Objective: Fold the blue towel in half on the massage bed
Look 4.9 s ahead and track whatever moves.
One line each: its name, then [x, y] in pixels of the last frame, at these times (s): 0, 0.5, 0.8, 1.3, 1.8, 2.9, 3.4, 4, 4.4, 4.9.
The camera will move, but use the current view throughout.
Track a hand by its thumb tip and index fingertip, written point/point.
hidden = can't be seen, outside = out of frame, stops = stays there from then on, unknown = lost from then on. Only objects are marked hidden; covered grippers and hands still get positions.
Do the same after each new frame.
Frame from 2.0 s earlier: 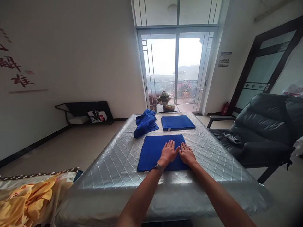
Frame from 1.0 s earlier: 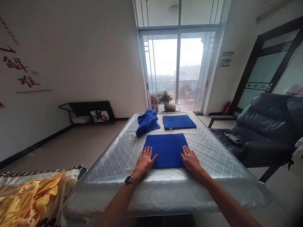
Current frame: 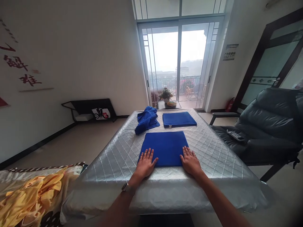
left hand: [158, 159]/[154, 150] [156, 162]/[149, 152] [157, 162]/[150, 152] [156, 162]/[149, 152] [184, 149]/[181, 143] [151, 147]/[145, 142] [151, 147]/[145, 142] [165, 142]/[159, 138] [175, 141]/[171, 137] [152, 139]/[146, 137]
right hand: [181, 156]/[183, 148] [181, 155]/[184, 148] [180, 148]/[182, 142] unknown

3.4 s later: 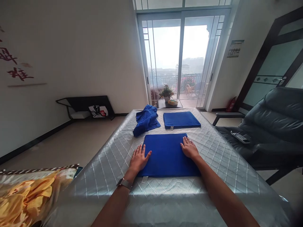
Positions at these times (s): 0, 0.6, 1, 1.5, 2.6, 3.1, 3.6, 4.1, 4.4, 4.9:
left hand: [151, 152]/[144, 145] [167, 146]/[159, 141] [178, 145]/[173, 140] [152, 143]/[146, 139] [154, 142]/[146, 138] [184, 138]/[180, 135] [157, 138]/[150, 135] stops

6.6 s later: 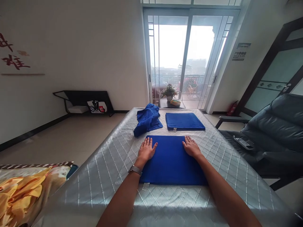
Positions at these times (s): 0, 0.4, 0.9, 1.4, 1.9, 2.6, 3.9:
left hand: [157, 144]/[151, 139] [151, 142]/[145, 138] [187, 142]/[183, 138] [158, 141]/[152, 136] [158, 141]/[152, 136] [191, 150]/[186, 144] [177, 155]/[170, 146]

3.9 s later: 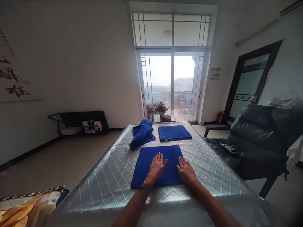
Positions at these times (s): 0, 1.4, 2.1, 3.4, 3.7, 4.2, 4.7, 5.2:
left hand: [167, 160]/[161, 155] [149, 170]/[143, 163] [160, 174]/[157, 165] [153, 180]/[144, 168] [152, 180]/[144, 168] [179, 165]/[174, 159] [150, 170]/[143, 162] [150, 171]/[143, 163]
right hand: [178, 166]/[179, 158] [178, 174]/[179, 165] [178, 173]/[179, 164] [176, 165]/[178, 158] stops

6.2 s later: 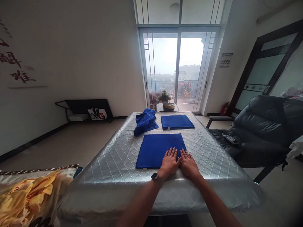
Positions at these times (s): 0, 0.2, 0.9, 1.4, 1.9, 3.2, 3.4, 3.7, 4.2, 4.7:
left hand: [183, 158]/[178, 150] [171, 157]/[167, 150] [155, 164]/[145, 152] [155, 164]/[145, 152] [181, 152]/[178, 146] [151, 155]/[144, 148] [157, 148]/[149, 144] [180, 143]/[177, 139] [151, 142]/[144, 139] [150, 142]/[144, 139]
right hand: [180, 159]/[180, 151] [179, 158]/[181, 151] [179, 158]/[181, 151] [177, 150]/[180, 144] [178, 151]/[180, 144] [176, 143]/[178, 138] [176, 143]/[178, 139] [177, 144]/[178, 139] [177, 143]/[178, 138] [175, 138]/[177, 134]

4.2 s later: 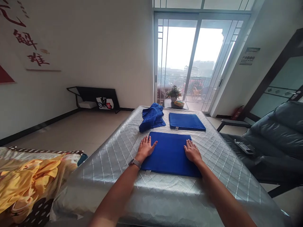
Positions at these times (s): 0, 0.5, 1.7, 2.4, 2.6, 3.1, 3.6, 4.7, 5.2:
right hand: [185, 146]/[187, 141] [184, 140]/[186, 136] [184, 140]/[186, 136] [184, 140]/[186, 136] [184, 140]/[186, 136] [184, 145]/[186, 140] [184, 144]/[186, 140] [184, 144]/[186, 139] [183, 140]/[185, 135]

